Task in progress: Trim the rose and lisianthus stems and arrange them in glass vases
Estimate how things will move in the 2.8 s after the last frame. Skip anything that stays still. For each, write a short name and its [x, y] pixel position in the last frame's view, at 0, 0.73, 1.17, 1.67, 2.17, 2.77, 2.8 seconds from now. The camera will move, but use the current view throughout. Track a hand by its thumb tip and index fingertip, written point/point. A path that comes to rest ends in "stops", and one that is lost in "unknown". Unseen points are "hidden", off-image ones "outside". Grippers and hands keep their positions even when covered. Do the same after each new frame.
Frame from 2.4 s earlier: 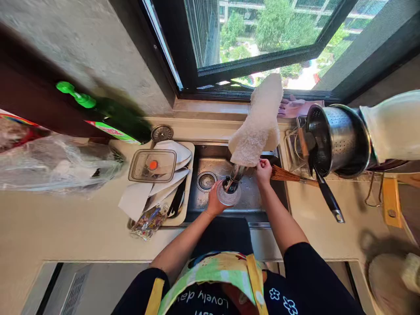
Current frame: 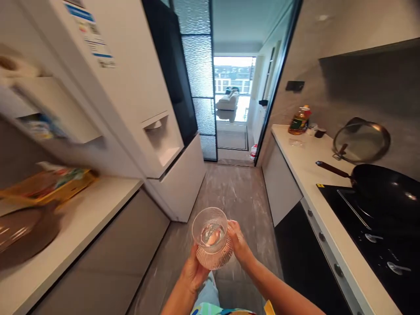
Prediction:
ribbed clear glass vase: [213, 240] [240, 133] [245, 116] [255, 102] [253, 96] [240, 93] [240, 93]
left hand: [198, 238]/[212, 227] [236, 131]/[240, 131] [243, 115]/[245, 114] [253, 100]/[256, 102] [250, 95]/[254, 97] [238, 92]/[240, 93] [238, 92]/[240, 93]
right hand: [229, 225]/[219, 223] [248, 129]/[245, 132] [254, 109]/[252, 111] unknown

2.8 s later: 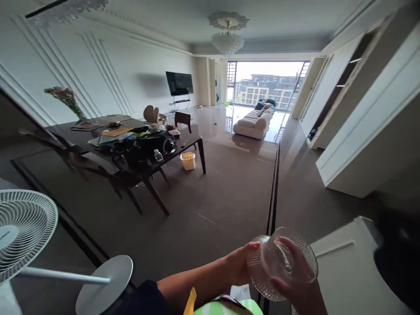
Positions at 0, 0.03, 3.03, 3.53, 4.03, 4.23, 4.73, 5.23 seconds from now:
ribbed clear glass vase: [279, 265] [276, 244] hidden [205, 109] [215, 101] [216, 100] [220, 98] [225, 95]
cream waste bin with plastic liner: [188, 161] [188, 161] [201, 130] [212, 116] [223, 109] [225, 106] [228, 103] [231, 100]
left hand: [261, 243]/[281, 256] [259, 227]/[276, 236] unknown
right hand: [271, 271]/[283, 242] [268, 251]/[277, 226] [204, 127]/[204, 127] [214, 115]/[215, 114] [223, 109]/[223, 109] [225, 106]/[225, 106] [228, 103]/[229, 102] [231, 100]/[232, 100]

